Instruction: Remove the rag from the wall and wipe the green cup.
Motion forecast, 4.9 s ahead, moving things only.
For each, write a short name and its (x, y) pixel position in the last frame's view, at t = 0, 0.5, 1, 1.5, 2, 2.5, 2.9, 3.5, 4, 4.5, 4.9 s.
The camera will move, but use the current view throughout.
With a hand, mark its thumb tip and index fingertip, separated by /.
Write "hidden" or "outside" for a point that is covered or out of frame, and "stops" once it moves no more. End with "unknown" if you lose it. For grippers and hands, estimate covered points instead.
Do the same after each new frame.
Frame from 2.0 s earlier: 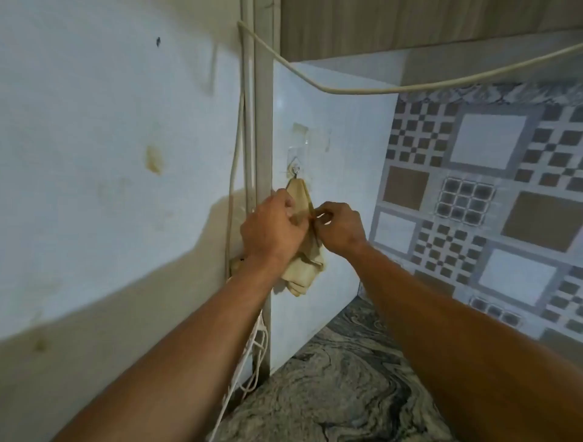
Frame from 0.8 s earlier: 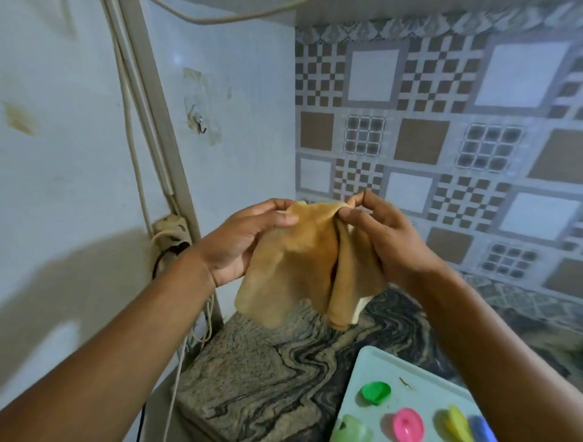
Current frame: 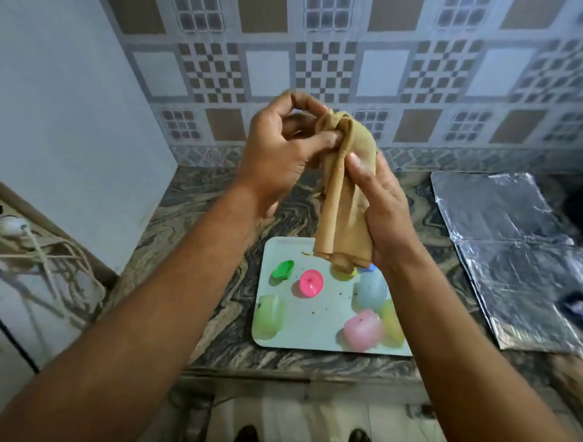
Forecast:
tan rag: (346, 193) (350, 272) (351, 298) (359, 320) (363, 258) (354, 221) (354, 245) (371, 214) (353, 228) stops
translucent green cup: (268, 316) (268, 316) (268, 316) (280, 291) (301, 239) (304, 235) (292, 216) (301, 206) (297, 204) (282, 192) (296, 210)
left hand: (332, 140)/(321, 124) (324, 234)/(332, 241) (263, 338)/(264, 280) (282, 313)/(280, 270) (313, 271)/(285, 209) (321, 262)/(293, 202) (317, 250)/(274, 184) (320, 243)/(267, 179) (313, 238)/(282, 176) (293, 235)/(245, 175) (314, 238)/(282, 177)
right hand: (341, 158)/(334, 155) (343, 230)/(336, 241) (347, 256)/(335, 262) (357, 288)/(332, 292) (353, 238)/(374, 237) (337, 201)/(357, 195) (337, 230)/(357, 219) (362, 188)/(375, 193) (335, 204)/(354, 202) (338, 205)/(359, 203) (332, 198)/(351, 195)

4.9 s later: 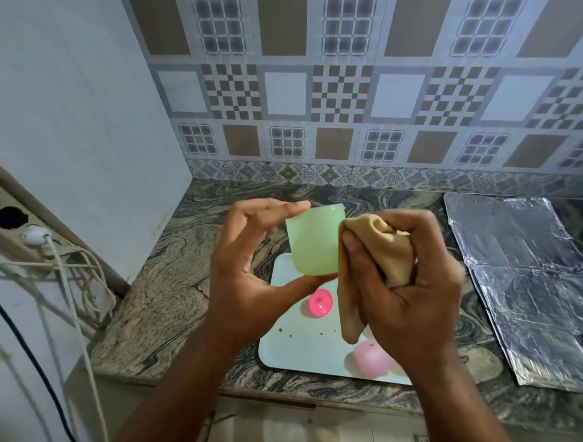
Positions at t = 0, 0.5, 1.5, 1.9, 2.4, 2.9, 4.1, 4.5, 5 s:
tan rag: (373, 258) (365, 243) (390, 229) (374, 251) (389, 231) (374, 251) (395, 236) (389, 245) (377, 257)
translucent green cup: (316, 240) (310, 251) (319, 224) (319, 220) (326, 223) (326, 229) (321, 229) (330, 235) (321, 227)
left hand: (331, 267)/(302, 205) (323, 285)/(287, 220) (327, 261)/(287, 202) (332, 253)/(290, 185) (336, 260)/(294, 199) (338, 256)/(304, 195) (329, 263)/(287, 195) (335, 266)/(304, 204) (325, 233)/(303, 211)
right hand: (353, 230)/(372, 229) (342, 223)/(357, 223) (378, 203)/(388, 206) (362, 224)/(380, 226) (375, 200)/(385, 207) (358, 224)/(378, 226) (385, 206)/(396, 213) (374, 217)/(382, 221) (363, 230)/(377, 230)

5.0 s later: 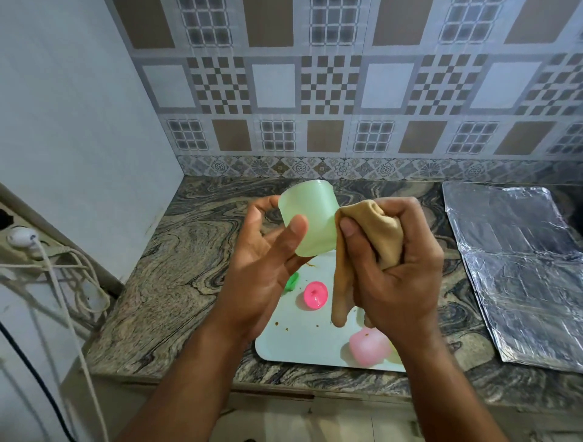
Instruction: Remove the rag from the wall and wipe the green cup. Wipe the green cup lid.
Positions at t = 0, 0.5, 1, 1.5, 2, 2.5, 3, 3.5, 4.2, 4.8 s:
tan rag: (366, 246) (353, 261) (349, 271) (353, 271) (346, 288) (379, 307) (389, 314) (339, 287) (359, 277) (366, 275)
translucent green cup: (310, 217) (314, 212) (318, 223) (203, 321) (208, 347) (229, 346) (255, 346) stops
green cup lid: (291, 282) (291, 282) (291, 282) (291, 282) (291, 282) (281, 286) (293, 264) (314, 261) (339, 296) (335, 300)
left hand: (313, 222)/(293, 202) (308, 213)/(333, 212) (333, 249)/(287, 201) (245, 321)/(227, 286) (249, 357)/(231, 311) (293, 291)/(288, 280) (280, 261)/(283, 261) (289, 266)/(290, 260) (305, 272)/(309, 274) (297, 263)/(308, 270)
right hand: (351, 219)/(366, 218) (356, 218)/(354, 226) (358, 226)/(357, 234) (355, 229)/(357, 240) (348, 248)/(355, 258) (381, 268)/(383, 274) (392, 276)/(395, 281) (344, 265)/(353, 264) (344, 262)/(353, 257) (349, 241)/(355, 239)

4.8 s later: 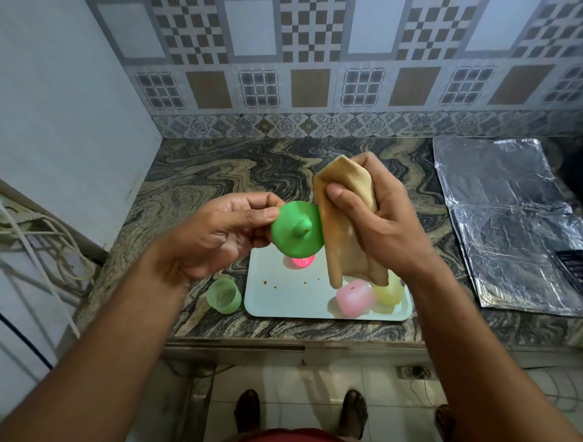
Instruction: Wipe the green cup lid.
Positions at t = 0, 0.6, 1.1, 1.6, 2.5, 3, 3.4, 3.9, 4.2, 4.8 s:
tan rag: (346, 223) (339, 235) (336, 232) (341, 216) (350, 236) (350, 229) (345, 222) (365, 222) (347, 223) (359, 217)
green cup lid: (297, 230) (301, 200) (293, 202) (298, 207) (302, 218) (308, 214) (307, 228) (308, 201) (313, 195) (307, 198)
left hand: (274, 214)/(286, 220) (316, 220)/(314, 197) (293, 212)/(296, 196) (297, 221)/(301, 210) (296, 214)/(307, 210) (304, 223)/(307, 201) (306, 228)/(318, 209) (313, 220)/(298, 214) (323, 214)/(305, 208) (322, 209)/(302, 218)
right hand: (328, 188)/(335, 186) (337, 194)/(344, 192) (336, 198)/(350, 200) (328, 196)/(336, 195) (334, 203)/(342, 203) (337, 205)/(346, 200) (325, 203)/(331, 199) (349, 191)/(362, 191) (339, 186)/(343, 195) (342, 195)/(356, 197)

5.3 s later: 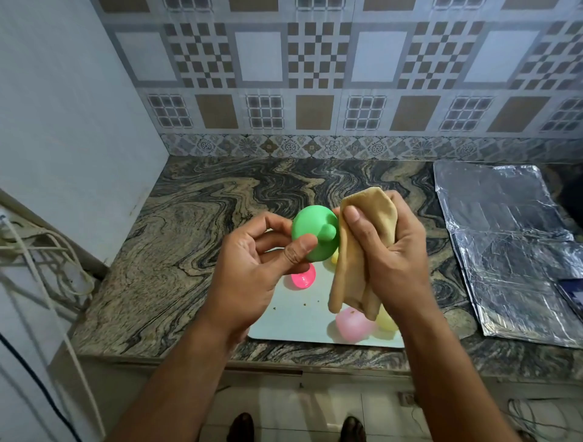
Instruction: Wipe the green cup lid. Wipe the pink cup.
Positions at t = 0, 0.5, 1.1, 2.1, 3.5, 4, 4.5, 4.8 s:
tan rag: (359, 251) (343, 263) (320, 291) (349, 290) (442, 326) (379, 276) (396, 251) (385, 262)
green cup lid: (315, 232) (301, 241) (210, 299) (221, 313) (212, 310) stops
translucent pink cup: (354, 324) (354, 324) (354, 324) (354, 324) (350, 299) (336, 258) (335, 243) (328, 216)
left hand: (312, 242)/(299, 236) (309, 253)/(296, 235) (210, 299)/(200, 295) (226, 312)/(215, 310) (349, 324)/(348, 275) (350, 287)/(334, 228) (337, 282)/(311, 214) (338, 258)/(301, 184)
right hand: (348, 210)/(353, 217) (328, 228)/(330, 232) (303, 255)/(314, 260) (334, 254)/(342, 258) (443, 288)/(442, 290) (361, 260)/(380, 254) (379, 222)/(399, 224) (376, 240)/(388, 238)

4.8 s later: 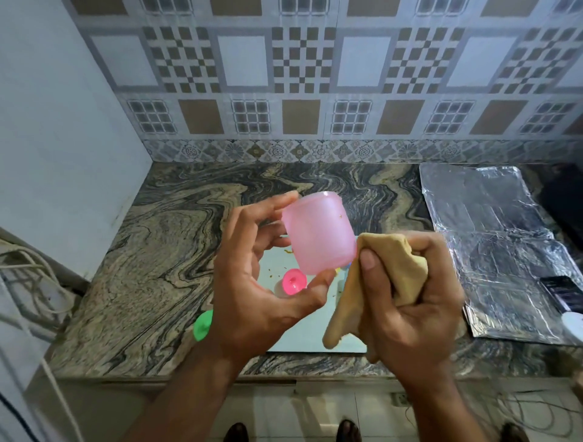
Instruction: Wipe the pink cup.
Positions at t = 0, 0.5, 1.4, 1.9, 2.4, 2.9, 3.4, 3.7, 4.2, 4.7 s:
tan rag: (378, 278) (375, 247) (364, 254) (382, 245) (364, 259) (351, 242) (382, 241) (364, 263) (369, 245) (369, 264)
translucent pink cup: (319, 232) (324, 246) (312, 239) (303, 223) (310, 225) (309, 243) (307, 232) (306, 229) (310, 224) (315, 223)
left hand: (330, 273)/(289, 198) (334, 278)/(307, 211) (328, 266)/(294, 203) (318, 261)/(269, 205) (320, 261)/(288, 194) (320, 269)/(316, 199) (316, 269)/(288, 205) (332, 262)/(293, 194) (327, 263)/(280, 195) (324, 258)/(282, 193)
right hand: (368, 255)/(380, 253) (352, 221)/(365, 221) (345, 231)/(356, 231) (372, 213)/(379, 219) (351, 236)/(361, 231) (329, 227)/(341, 224) (360, 222)/(373, 223) (346, 242)/(351, 238) (355, 218)/(363, 221) (354, 239)/(363, 240)

